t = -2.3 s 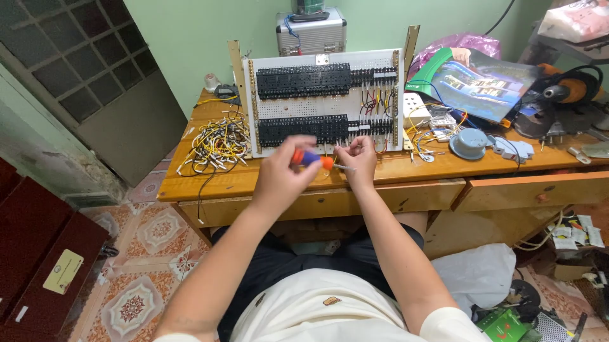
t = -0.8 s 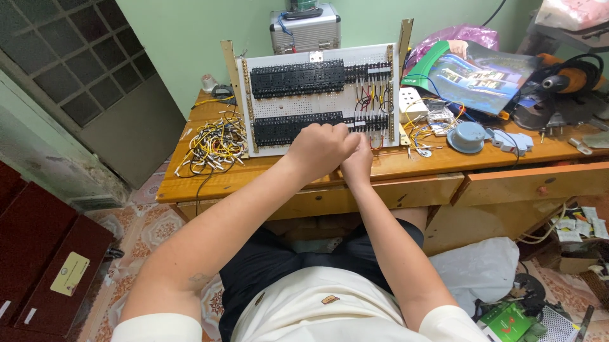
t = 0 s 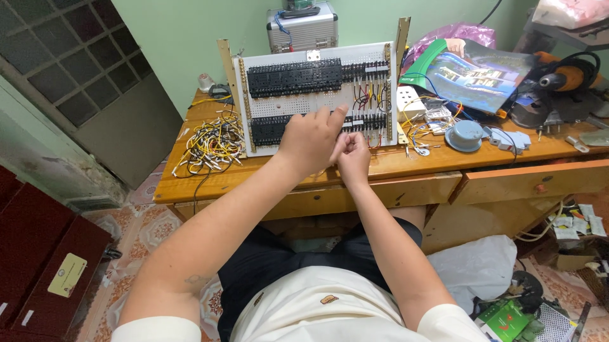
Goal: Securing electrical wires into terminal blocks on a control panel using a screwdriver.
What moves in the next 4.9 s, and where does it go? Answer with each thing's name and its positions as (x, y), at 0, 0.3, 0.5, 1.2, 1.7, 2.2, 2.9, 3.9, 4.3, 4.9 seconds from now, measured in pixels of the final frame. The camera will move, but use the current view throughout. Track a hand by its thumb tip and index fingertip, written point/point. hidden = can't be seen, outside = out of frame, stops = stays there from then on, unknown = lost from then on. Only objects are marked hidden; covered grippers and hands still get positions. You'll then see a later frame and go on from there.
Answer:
left hand: (343, 135)/(343, 112) (338, 141)/(351, 99) (339, 138)/(352, 107) (346, 135)/(362, 97) (345, 134)/(357, 105) (346, 134)/(344, 122) (347, 132)/(353, 112) (342, 129)/(339, 107) (343, 129)/(346, 96) (344, 125)/(345, 104)

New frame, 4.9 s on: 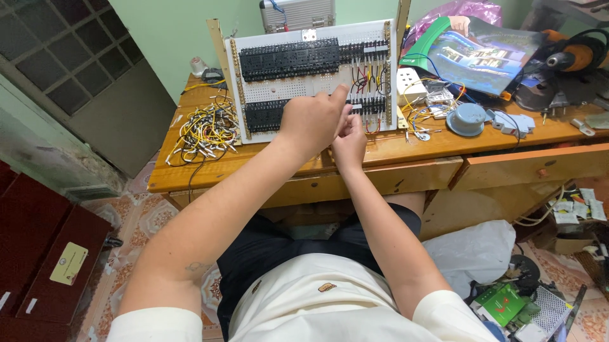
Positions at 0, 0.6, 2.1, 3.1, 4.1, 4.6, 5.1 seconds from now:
left hand: (342, 110)/(343, 87) (337, 106)/(338, 77) (344, 119)/(361, 99) (339, 115)/(359, 76) (332, 109)/(350, 79) (335, 107)/(355, 79) (341, 118)/(367, 77)

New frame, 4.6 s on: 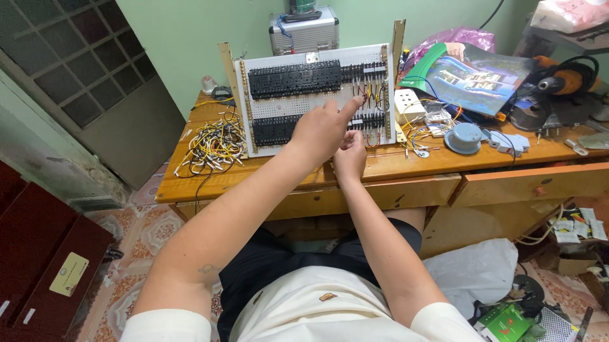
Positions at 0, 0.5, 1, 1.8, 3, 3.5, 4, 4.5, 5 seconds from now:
blue and orange screwdriver: hidden hidden hidden hidden (267, 145) (278, 152) stops
short yellow wire with white ends: hidden hidden hidden hidden (313, 167) (313, 168) (320, 167) (322, 158) (329, 152)
left hand: (340, 124)/(358, 98) (345, 134)/(369, 97) (345, 129)/(360, 100) (342, 128)/(357, 104) (243, 138)/(241, 136) (256, 138)/(254, 134) stops
right hand: (335, 142)/(342, 139) (334, 140)/(340, 139) (333, 140)/(341, 140) (336, 143)/(339, 142) (314, 170)/(318, 167) (312, 171)/(314, 168) (314, 168)/(315, 166) (319, 161)/(320, 159) (326, 154)/(329, 156)

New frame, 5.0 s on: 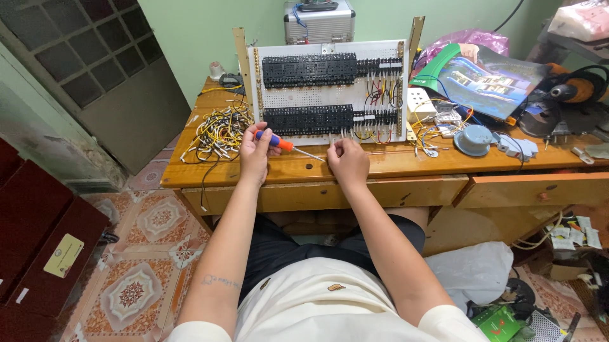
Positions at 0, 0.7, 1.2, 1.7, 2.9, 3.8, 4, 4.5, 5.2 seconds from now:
blue and orange screwdriver: (287, 145) (288, 147) (288, 148) (288, 147) (322, 121) hidden hidden hidden hidden
short yellow wire with white ends: (335, 146) (327, 160) (327, 160) (336, 146) (335, 144) hidden hidden hidden hidden
left hand: (267, 130)/(263, 124) (270, 131)/(265, 126) (270, 131)/(266, 126) (272, 131)/(268, 125) (329, 125)/(326, 110) (344, 136)/(351, 131) (344, 128)/(346, 129) (356, 136)/(360, 109) (354, 130)/(355, 106)
right hand: (333, 148)/(335, 150) (319, 158)/(325, 158) (321, 162)/(326, 159) (330, 147)/(332, 147) (333, 144)/(333, 144) (338, 143)/(336, 146) (338, 145)/(338, 149) (343, 141)/(338, 147) (335, 137)/(343, 133)

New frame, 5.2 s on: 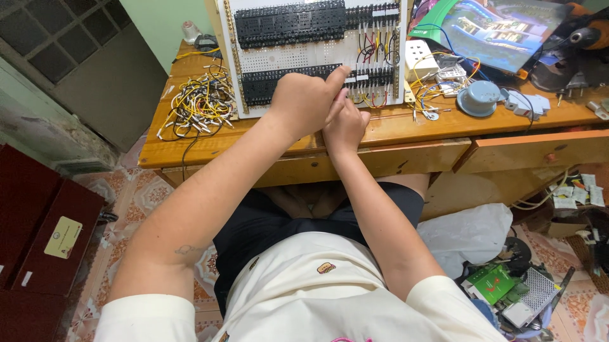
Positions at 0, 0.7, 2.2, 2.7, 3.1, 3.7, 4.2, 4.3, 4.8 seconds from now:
left hand: (345, 94)/(346, 67) (336, 98)/(339, 68) (340, 94)/(342, 62) (348, 113)/(362, 102) (344, 92)/(337, 68) (338, 92)/(343, 59) (344, 88)/(334, 65) (338, 96)/(341, 57) (340, 90)/(334, 67)
right hand: (327, 103)/(335, 98) (327, 109)/(330, 103) (330, 105)/(339, 89) (327, 110)/(330, 110) (334, 106)/(332, 100) (331, 104)/(330, 103) (328, 107)/(329, 101) (332, 106)/(331, 111) (328, 110)/(327, 111)

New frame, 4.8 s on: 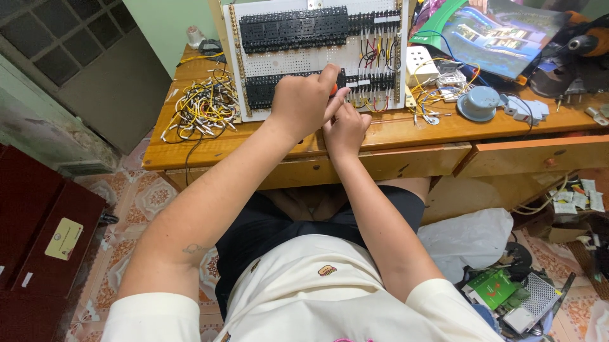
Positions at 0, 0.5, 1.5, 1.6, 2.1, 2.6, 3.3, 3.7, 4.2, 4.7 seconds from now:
left hand: (342, 94)/(336, 72) (342, 98)/(345, 74) (345, 96)/(353, 70) (344, 91)/(347, 73) (341, 88)/(342, 65) (342, 93)/(346, 63) (341, 107)/(360, 55) (341, 85)/(340, 57) (343, 101)/(354, 57) (337, 97)/(348, 75)
right hand: (329, 114)/(328, 115) (331, 117)/(330, 116) (332, 114)/(335, 113) (331, 114)/(332, 112) (331, 114)/(330, 108) (331, 111)/(331, 109) (328, 112)/(331, 102) (327, 112)/(331, 105) (326, 112)/(329, 110) (326, 113)/(328, 114)

